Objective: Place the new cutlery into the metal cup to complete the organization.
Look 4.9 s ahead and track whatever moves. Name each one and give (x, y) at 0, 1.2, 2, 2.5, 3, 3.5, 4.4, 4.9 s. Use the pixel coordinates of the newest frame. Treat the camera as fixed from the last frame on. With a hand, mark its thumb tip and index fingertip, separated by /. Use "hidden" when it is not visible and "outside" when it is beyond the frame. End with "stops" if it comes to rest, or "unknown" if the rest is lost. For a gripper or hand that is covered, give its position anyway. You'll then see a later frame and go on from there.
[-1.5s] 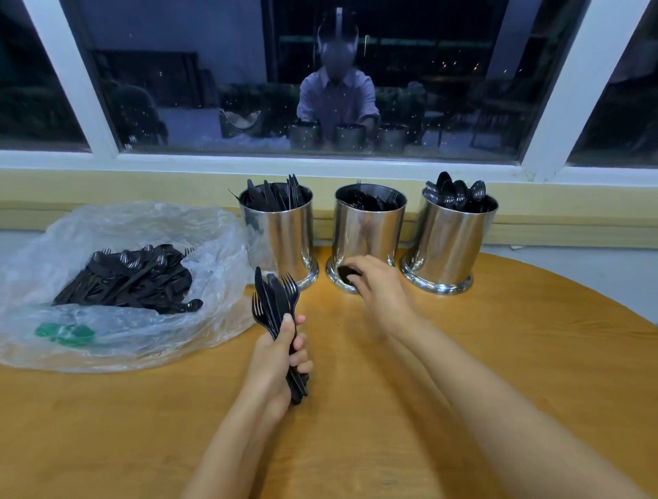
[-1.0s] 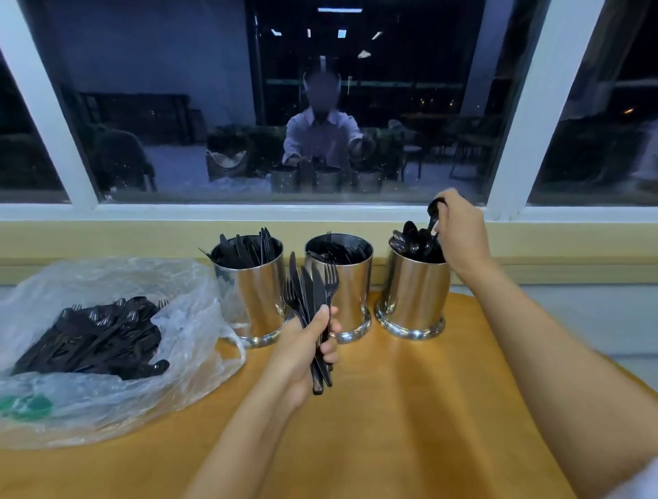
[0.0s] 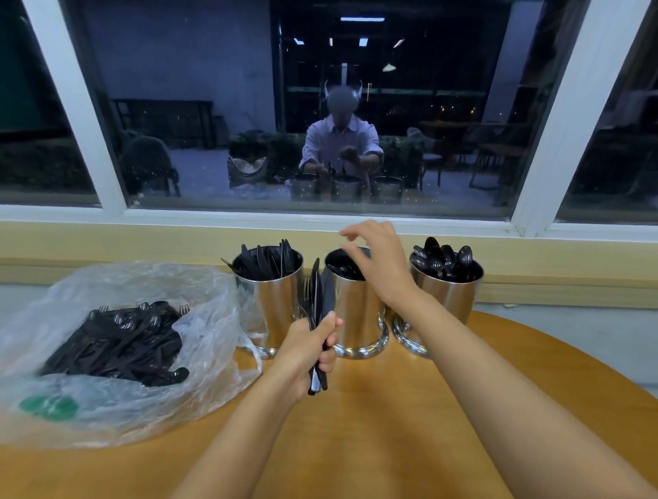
clear plastic bag: (121, 352) (121, 352) (121, 352) (121, 352) (121, 349) (137, 417) outside outside
bunch of black plastic knives: (317, 324) (287, 332) (275, 270) hidden hidden hidden hidden hidden
black plastic fork: (307, 309) (376, 237) hidden hidden hidden hidden hidden hidden
pile of black plastic cutlery: (118, 345) (118, 345) (118, 345) (118, 345) (118, 343) (124, 426) (364, 497) (364, 497)
left hand: (333, 311)/(343, 325) (304, 321)/(308, 340) (259, 319)/(256, 317) (167, 345)/(168, 342) (115, 367)/(115, 364) outside (350, 460)/(355, 450) (316, 411)/(319, 404)
right hand: (341, 241)/(339, 226) (386, 198)/(385, 206) (274, 228)/(282, 230) (250, 260)/(268, 268) (146, 378)/(161, 351) outside/(203, 460) (437, 476)/(445, 483) (369, 434)/(375, 432)

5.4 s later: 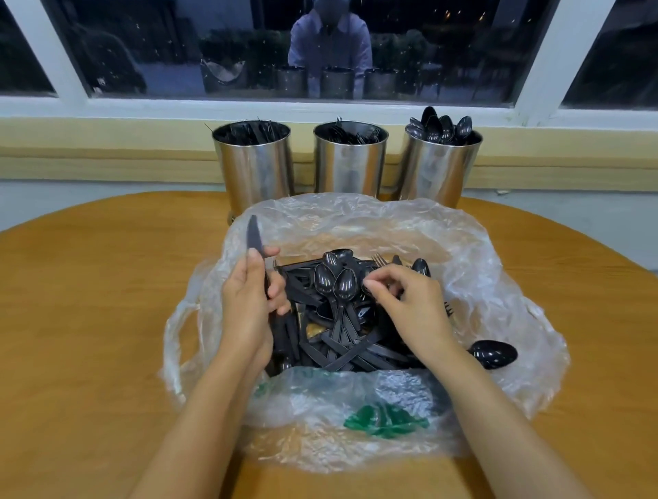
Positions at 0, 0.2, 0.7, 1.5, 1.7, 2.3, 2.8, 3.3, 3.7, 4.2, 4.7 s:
black plastic knife: (261, 273) (284, 280) (289, 267) (298, 266) (276, 266) (286, 267) (304, 293) (319, 276) (304, 260) (279, 266) (314, 276)
black plastic spoon: (344, 300) (344, 300) (350, 270) (277, 296) (256, 291) (274, 283) (313, 308) (295, 301) (276, 290) (256, 291) (283, 298)
black plastic spoon: hidden hidden hidden hidden (332, 294) (335, 259) (313, 297) (296, 297) (277, 288) (259, 290) (285, 295)
black plastic spoon: hidden hidden hidden hidden hidden hidden hidden hidden hidden (379, 296) (364, 291)
left hand: (257, 248)/(281, 254) (289, 263)/(310, 262) (290, 264)/(307, 262) (305, 266)/(329, 274) (286, 262)/(309, 260) (307, 251)/(321, 273) (345, 310)/(352, 313) (338, 290)/(354, 300) (306, 267)/(324, 264) (284, 265)/(299, 256) (316, 277)/(335, 269)
right hand: (367, 282)/(362, 284) (359, 277)/(358, 271) (367, 230)/(366, 228) (318, 230)/(316, 216) (331, 257)/(334, 245) (342, 217)/(341, 208) (308, 259)/(291, 248) (324, 222)/(332, 205) (348, 221)/(345, 202) (372, 278)/(377, 249) (373, 239)/(375, 230)

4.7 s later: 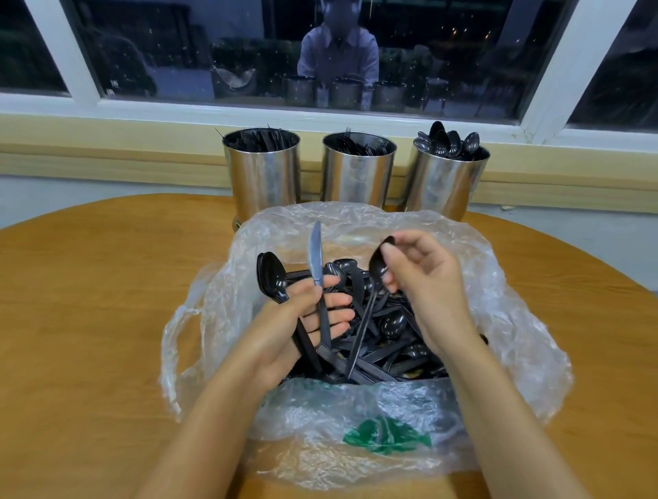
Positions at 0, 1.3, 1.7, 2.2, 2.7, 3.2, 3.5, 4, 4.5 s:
clear plastic bag: (365, 343) (365, 343) (365, 343) (369, 339) (269, 319) stops
pile of black plastic cutlery: (370, 329) (370, 329) (370, 329) (377, 323) (285, 309) (284, 300) (287, 300) (277, 303) (271, 295)
black plastic knife: (320, 286) (344, 308) (360, 300) hidden hidden hidden hidden (478, 274) (478, 274)
black plastic spoon: (288, 307) (313, 323) (341, 340) (511, 261) (395, 244) (509, 247) (454, 267) (456, 280) (456, 280)
black plastic spoon: (290, 305) (314, 311) (339, 324) hidden hidden hidden hidden hidden hidden
black plastic spoon: (370, 303) (332, 289) (353, 286) hidden hidden hidden hidden (470, 272) (470, 272)
left hand: (321, 287)/(341, 280) (366, 300)/(373, 313) (396, 343)/(380, 355) (373, 312)/(362, 287) (265, 312)/(260, 296) (252, 307)/(255, 295) (261, 298)/(266, 289) (278, 322)/(235, 261) (263, 318)/(252, 270)
right hand: (381, 251)/(383, 243) (350, 243)/(342, 272) (316, 282)/(315, 294) (478, 235)/(492, 228) (363, 226)/(371, 218) (493, 215)/(496, 222) (431, 276)/(452, 259) (288, 333)/(289, 253) (279, 332)/(280, 252)

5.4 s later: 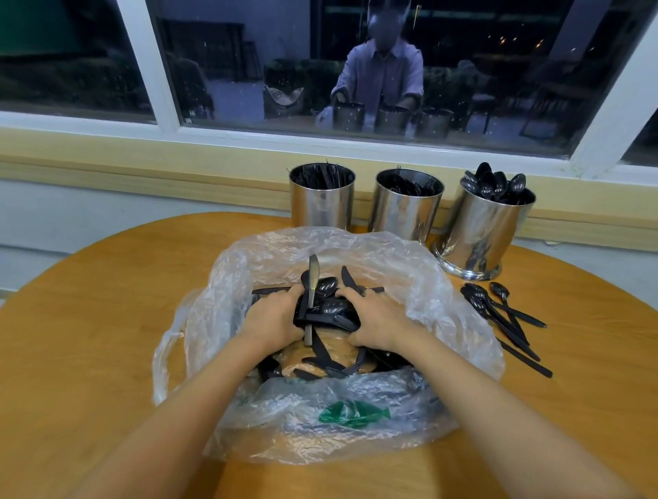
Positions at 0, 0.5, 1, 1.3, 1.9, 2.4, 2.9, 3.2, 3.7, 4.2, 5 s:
pile of black plastic cutlery: (327, 314) (329, 304) (340, 306) (348, 341) (348, 341) (348, 341) (348, 341) (348, 341) (348, 341) (309, 337) (307, 332)
handful of black plastic cutlery: hidden (291, 286) (288, 272) (296, 277) (297, 236) (420, 176) (494, 308) (504, 315) (512, 330) hidden hidden
handful of black plastic cutlery: hidden (360, 297) (372, 296) (382, 282) (423, 233) (541, 238) (594, 341) (576, 357) (591, 384) hidden hidden
left hand: (305, 326)/(302, 296) (292, 318)/(297, 272) (286, 299)/(283, 269) (291, 304)/(293, 281) (297, 261)/(299, 238) (425, 192)/(421, 174) (516, 320)/(494, 309) (541, 307)/(504, 300) (493, 263)/(487, 266) (267, 311)/(265, 309) (300, 357)/(277, 309)
right hand: (345, 338)/(334, 287) (373, 322)/(370, 296) (377, 312)/(369, 293) (372, 293)/(368, 275) (406, 229)/(397, 214) (512, 229)/(509, 215) (572, 337)/(580, 324) (536, 323)/(547, 309) (529, 299)/(518, 290) (323, 353)/(331, 312) (314, 380)/(322, 293)

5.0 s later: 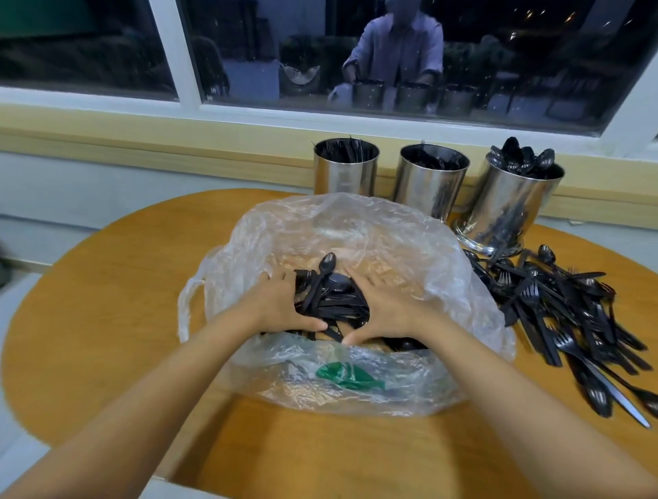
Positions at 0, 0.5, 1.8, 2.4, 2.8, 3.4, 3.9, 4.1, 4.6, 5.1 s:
clear plastic bag: (352, 303) (352, 303) (352, 303) (352, 303) (352, 303) (352, 303) (352, 303) (352, 303) (352, 303) (288, 280)
pile of black plastic cutlery: (331, 300) (325, 296) (563, 320) stops
handful of black plastic cutlery: hidden (293, 293) (397, 147) (532, 283) (527, 289) hidden hidden hidden hidden hidden
handful of black plastic cutlery: hidden (360, 303) (509, 195) (598, 303) (582, 308) hidden hidden hidden hidden hidden
small bunch of black plastic cutlery: hidden hidden (370, 348) (370, 348) (370, 348) (370, 348) (331, 343) (334, 324) (426, 307) (395, 344)
left hand: (325, 323)/(302, 280) (293, 305)/(282, 287) (388, 158)/(390, 148) (551, 283)/(542, 283) (549, 274)/(515, 269) (386, 269)/(391, 264) (323, 353)/(322, 332) (327, 328)/(327, 308) (393, 411)/(389, 337) (280, 345)/(296, 332)
right hand: (339, 344)/(345, 265) (351, 315)/(358, 297) (483, 181)/(481, 185) (574, 293)/(585, 284) (564, 284)/(578, 280) (428, 288)/(419, 278) (328, 356)/(333, 332) (333, 327)/(332, 319) (393, 336)/(403, 322) (380, 334)/(375, 333)

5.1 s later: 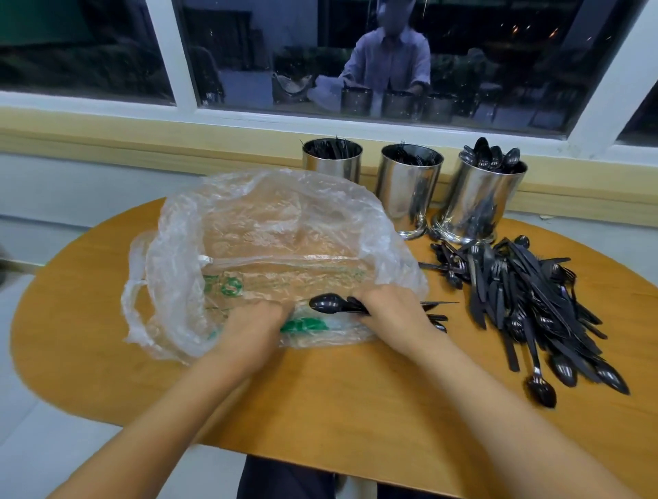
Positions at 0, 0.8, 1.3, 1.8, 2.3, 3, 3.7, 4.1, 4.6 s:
clear plastic bag: (278, 262) (212, 235) (188, 242) (236, 241) stops
pile of black plastic cutlery: (526, 300) (526, 300) (526, 300) (526, 300) (519, 296) (422, 299) (420, 298) (420, 310) (416, 313)
small bunch of black plastic cutlery: (370, 308) (336, 212) (399, 230) (490, 265) hidden hidden hidden hidden hidden
black plastic spoon: hidden hidden hidden hidden (546, 239) (546, 239) (533, 251) hidden hidden
left hand: (270, 321)/(285, 309) (242, 244)/(245, 226) (310, 245)/(307, 234) (449, 267)/(446, 255) (515, 284)/(502, 261) (418, 287)/(401, 266) (429, 252)/(421, 240) (417, 266)/(410, 254) (439, 281)/(441, 272)
right hand: (361, 309)/(356, 308) (328, 218)/(329, 219) (394, 243)/(398, 245) (482, 261)/(490, 261) (521, 283)/(530, 267) (426, 282)/(432, 262) (512, 254)/(518, 252) (471, 284)/(464, 279) (461, 280)/(460, 270)

